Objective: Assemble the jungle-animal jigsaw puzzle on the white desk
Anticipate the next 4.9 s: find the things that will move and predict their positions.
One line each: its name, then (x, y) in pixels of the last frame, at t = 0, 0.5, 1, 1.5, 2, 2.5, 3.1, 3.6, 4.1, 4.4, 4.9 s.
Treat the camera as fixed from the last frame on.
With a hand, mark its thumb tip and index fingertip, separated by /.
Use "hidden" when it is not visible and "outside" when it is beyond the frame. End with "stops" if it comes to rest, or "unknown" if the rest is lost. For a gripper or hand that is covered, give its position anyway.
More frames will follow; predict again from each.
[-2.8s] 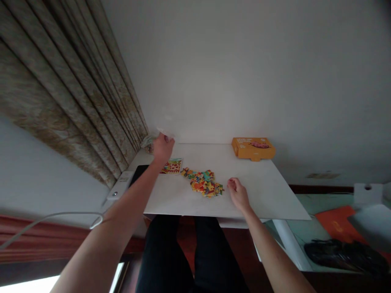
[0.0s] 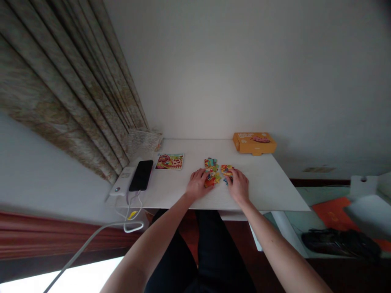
pile of colorful puzzle pieces: (216, 172) (215, 170) (213, 163) stops
teal and red puzzle piece: hidden hidden hidden (211, 154) (219, 149) (198, 177) (198, 177) (205, 176) (202, 179) (194, 186) (194, 189)
left hand: (213, 186)/(210, 172) (213, 182)/(213, 170) (209, 163)/(208, 156) (212, 156)/(209, 149) (220, 153)/(220, 144) (197, 183)/(199, 174) (198, 184)/(198, 177) (196, 186)/(196, 176) (187, 185)/(188, 177) (189, 192)/(197, 185) (195, 193)/(196, 188)
right hand: (227, 175)/(229, 170) (225, 173)/(227, 166) (222, 161)/(222, 156) (223, 161)/(221, 155) (223, 160)/(223, 154) (224, 159)/(225, 155) (203, 179)/(204, 177) (206, 178)/(209, 178) (205, 180)/(206, 174) (199, 184)/(195, 181) (205, 174)/(202, 172)

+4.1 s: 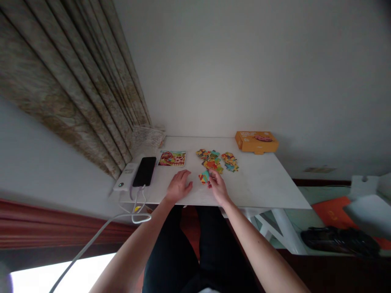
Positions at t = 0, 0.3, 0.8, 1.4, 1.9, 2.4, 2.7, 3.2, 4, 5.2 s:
teal and red puzzle piece: (205, 177) (197, 183) stops
yellow puzzle piece: hidden (218, 170) (217, 170) (217, 169) (228, 167) (233, 167) (237, 166) (233, 167) stops
green and yellow puzzle piece: hidden hidden hidden hidden hidden hidden hidden hidden (226, 156) (216, 176)
left hand: (189, 182)/(191, 174) (192, 188)/(200, 182) (198, 190)/(199, 185) (196, 188)/(198, 184) (196, 188)/(197, 185) (210, 167)/(213, 164) (221, 165)/(219, 161) (213, 162)/(215, 154) (230, 162)/(228, 154) (216, 181)/(215, 169)
right hand: (208, 177)/(209, 171) (202, 181)/(198, 178) (208, 171)/(205, 169) (215, 174)/(218, 166) (226, 169)/(229, 163) (235, 168)/(235, 164) (240, 167)/(240, 164) (238, 168)/(236, 164) (236, 168)/(235, 165) (219, 178)/(217, 174)

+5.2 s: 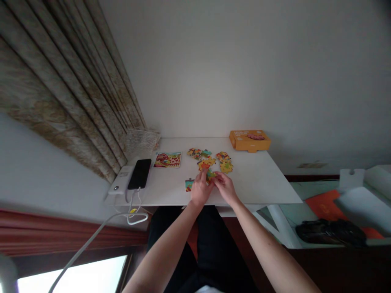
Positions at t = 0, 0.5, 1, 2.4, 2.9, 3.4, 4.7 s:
yellow puzzle piece: (226, 166) (226, 166) (226, 167) (222, 184) (220, 183) (220, 183) (223, 184)
green and yellow puzzle piece: (211, 176) (213, 183) stops
left hand: (210, 180)/(209, 169) (212, 189)/(212, 180) (212, 189)/(214, 187) (210, 189)/(213, 187) (211, 190)/(215, 188) (190, 188)/(192, 180) (189, 192)/(192, 185)
right hand: (213, 177)/(212, 174) (216, 181)/(214, 178) (221, 169)/(229, 163) (223, 188)/(217, 184) (220, 186)/(217, 185) (221, 185)/(217, 181) (201, 147)/(204, 143)

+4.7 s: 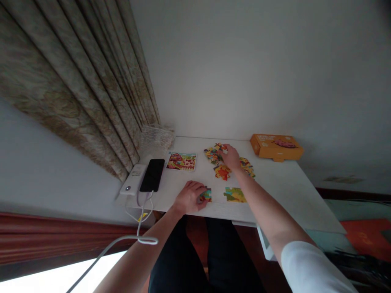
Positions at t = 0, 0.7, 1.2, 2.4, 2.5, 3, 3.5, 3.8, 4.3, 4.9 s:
puzzle reference picture card: (181, 161) (181, 161) (181, 161) (182, 161) (182, 160) (182, 160) (191, 150) (179, 147) (186, 153) (188, 164)
left hand: (205, 200)/(208, 193) (206, 198)/(208, 192) (205, 198)/(208, 191) (196, 166)/(189, 162) (195, 165)/(189, 162) (189, 163)/(190, 159) (183, 158)/(187, 155) (177, 154)/(173, 152) (171, 146)/(170, 139) (205, 163)/(205, 168)
right hand: (219, 150)/(222, 146) (249, 168)/(249, 167) (248, 169)/(248, 167) (244, 169)/(245, 167) stops

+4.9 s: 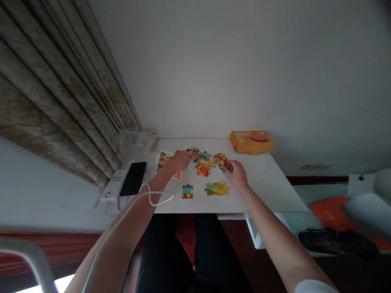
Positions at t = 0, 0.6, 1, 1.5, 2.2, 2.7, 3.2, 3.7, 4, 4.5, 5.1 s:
orange-red puzzle piece: hidden (204, 171) (204, 171) (206, 169) (190, 165) hidden hidden hidden hidden hidden hidden
blue puzzle piece: hidden hidden hidden hidden hidden hidden hidden (198, 156) (191, 162) (189, 169) (191, 171)
left hand: (186, 163)/(187, 167) (176, 181)/(175, 173) (174, 171)/(172, 164) (207, 173)/(205, 164) (189, 169)/(189, 162) (200, 160)/(196, 156) (197, 155)/(193, 149) (200, 156)/(198, 149) (193, 166)/(192, 159) (190, 172)/(189, 166) (192, 173)/(190, 168)
right hand: (223, 165)/(225, 162) (224, 165)/(225, 162) (224, 165)/(225, 162) (225, 164)/(227, 163) (225, 163)/(228, 163) (222, 165)/(223, 162) (221, 161)/(222, 158) (224, 161)/(225, 158) (223, 160)/(226, 159) (215, 163)/(214, 159) (204, 162)/(200, 154)

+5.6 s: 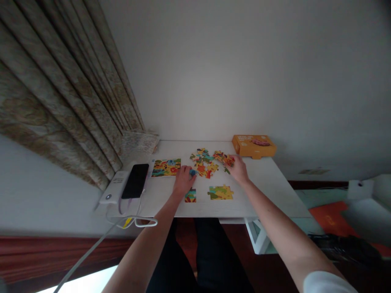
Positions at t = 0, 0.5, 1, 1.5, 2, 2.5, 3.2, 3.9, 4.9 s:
blue puzzle piece: (193, 173) (193, 169) (194, 165) (194, 161) stops
orange and yellow puzzle piece: (229, 161) (241, 164) (242, 163) (242, 163) (242, 164) (240, 163) (234, 163) (200, 176) (200, 173)
orange patterned puzzle piece: hidden hidden hidden hidden (220, 155) (186, 172) (190, 173) stops
left hand: (193, 176)/(193, 169) (208, 176)/(206, 163) (211, 161)/(210, 155) (229, 164)/(224, 155) (222, 156)/(223, 155) (183, 169)/(185, 168) (186, 178)/(191, 174) (186, 179)/(191, 172) (190, 181)/(195, 176)
right hand: (224, 163)/(228, 158) (237, 165)/(242, 161) (237, 163)/(243, 161) (237, 162)/(244, 161) (238, 162)/(243, 161) (235, 162)/(240, 162) (230, 165)/(233, 163) (197, 178)/(194, 175) (224, 171)/(221, 170)

